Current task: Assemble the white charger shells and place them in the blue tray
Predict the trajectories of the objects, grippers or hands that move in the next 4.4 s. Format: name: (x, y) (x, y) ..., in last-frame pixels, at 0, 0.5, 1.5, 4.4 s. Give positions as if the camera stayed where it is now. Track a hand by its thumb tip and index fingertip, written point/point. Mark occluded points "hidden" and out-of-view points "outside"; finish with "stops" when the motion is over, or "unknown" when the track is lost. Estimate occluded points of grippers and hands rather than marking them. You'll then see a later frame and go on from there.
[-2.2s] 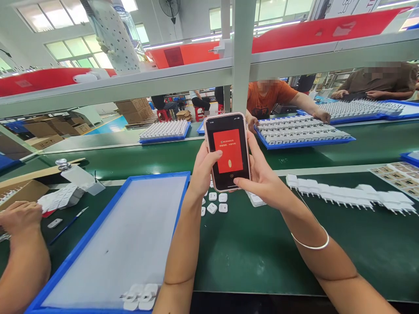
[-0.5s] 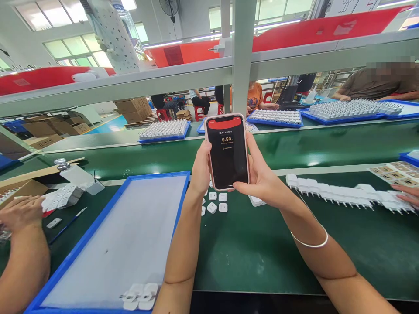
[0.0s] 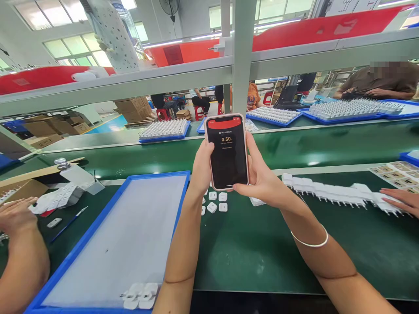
left hand: (214, 141)/(225, 134) (219, 143)/(224, 139) (204, 140)/(222, 141) outside/(213, 313)

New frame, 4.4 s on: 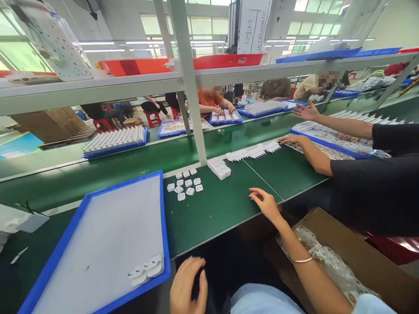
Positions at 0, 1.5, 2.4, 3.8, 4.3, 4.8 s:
pair of white chargers: hidden (229, 157) (235, 159) (199, 223) (207, 226) (205, 221)
left hand: (205, 266)/(210, 252) (215, 228)/(211, 210) (216, 229)/(213, 215) (209, 222)/(204, 211) (216, 225)/(211, 213) (216, 220)/(210, 211)
right hand: (250, 192)/(247, 192) (228, 159)/(233, 156) (232, 163)/(236, 161) (207, 191)/(204, 191) (195, 183)/(198, 180) (237, 151)/(241, 148)

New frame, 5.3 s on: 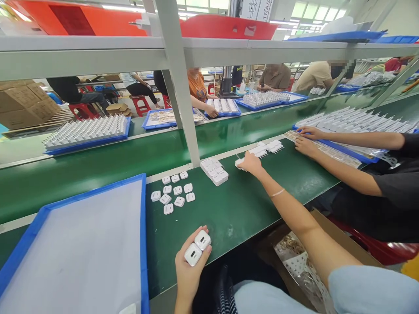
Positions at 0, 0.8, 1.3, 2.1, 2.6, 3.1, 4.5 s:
pair of white chargers: (197, 248) (201, 252) (202, 251) (179, 260) (188, 251) (189, 246) (188, 233)
bunch of white chargers: (242, 163) (227, 193) stops
bunch of white chargers: hidden (252, 152) (256, 169) (204, 207) stops
bunch of white chargers: hidden hidden hidden hidden (263, 148) (258, 154) (234, 226)
left hand: (210, 246)/(202, 231) (211, 246)/(202, 232) (211, 247)/(202, 232) (189, 252)/(177, 239) (195, 246)/(183, 234) (196, 242)/(184, 232) (176, 241)/(162, 234)
right hand: (240, 164)/(245, 158) (250, 151)/(254, 147) (255, 170)/(261, 167) (200, 216)/(205, 199) (255, 145)/(258, 140) (254, 154)/(257, 149) (268, 144)/(273, 140)

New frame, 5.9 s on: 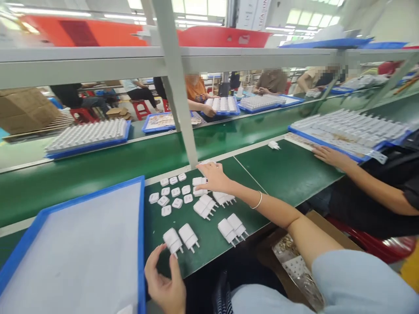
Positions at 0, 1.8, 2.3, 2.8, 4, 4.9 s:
blue tray full of white chargers: (222, 106) hidden (256, 147) (275, 161) (292, 177) (282, 173)

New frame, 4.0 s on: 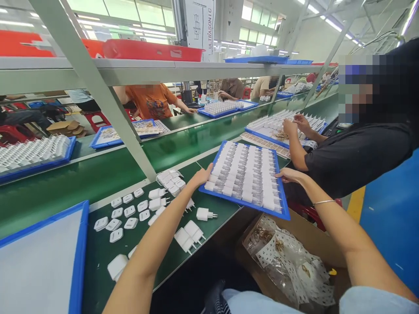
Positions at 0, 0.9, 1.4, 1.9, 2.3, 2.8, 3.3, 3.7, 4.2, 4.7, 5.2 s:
blue tray full of white chargers: (246, 176) (239, 174) (244, 167) (239, 173) (235, 174) (234, 175) (237, 177) stops
white square charger cap: (143, 206) (143, 206) (143, 206) (143, 206) (143, 206) (143, 206) (143, 206) (143, 206) (143, 206) (149, 212) (133, 219)
left hand: (210, 165)/(208, 166) (222, 188)/(220, 193) (219, 177)/(217, 178) (223, 185)/(221, 187) (230, 188)/(225, 196) unknown
right hand: (268, 171)/(268, 171) (254, 158)/(254, 157) (257, 155)/(258, 154) (255, 156)/(256, 155) (251, 156)/(252, 155) (246, 158)/(247, 156) (248, 155)/(248, 153) (193, 180)/(191, 176) (149, 208)/(145, 203) (143, 214)/(147, 210) (130, 228)/(132, 215)

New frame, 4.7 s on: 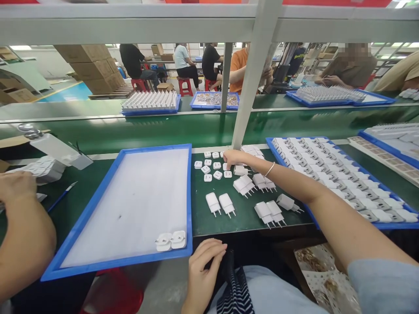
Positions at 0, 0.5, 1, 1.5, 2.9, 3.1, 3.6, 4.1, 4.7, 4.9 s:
bunch of white chargers: (244, 185) (244, 185) (244, 185) (244, 185) (246, 186) (243, 202) (248, 221) (251, 264) (242, 244) (245, 244)
white square charger cap: (227, 166) (226, 164) (252, 222) (260, 213) hidden hidden hidden (246, 232) (257, 205) (262, 231)
white square charger cap: hidden hidden hidden hidden hidden hidden (239, 206) (246, 236) (234, 221) (235, 221)
left hand: (223, 252)/(228, 249) (229, 248)/(230, 236) (261, 226)/(262, 206) (278, 247)/(272, 216) (240, 219)/(229, 199) (255, 216)/(238, 194) (264, 225)/(253, 206) (271, 283)/(269, 246) (258, 254)/(253, 228) (260, 254)/(254, 226)
right hand: (223, 166)/(224, 164) (223, 169)/(224, 161) (255, 230)/(256, 225) (261, 218)/(259, 217) (242, 193)/(250, 180) (246, 215)/(257, 198) (255, 240)/(267, 223) (249, 231)/(246, 230) (257, 210)/(255, 211) (264, 229)/(259, 228)

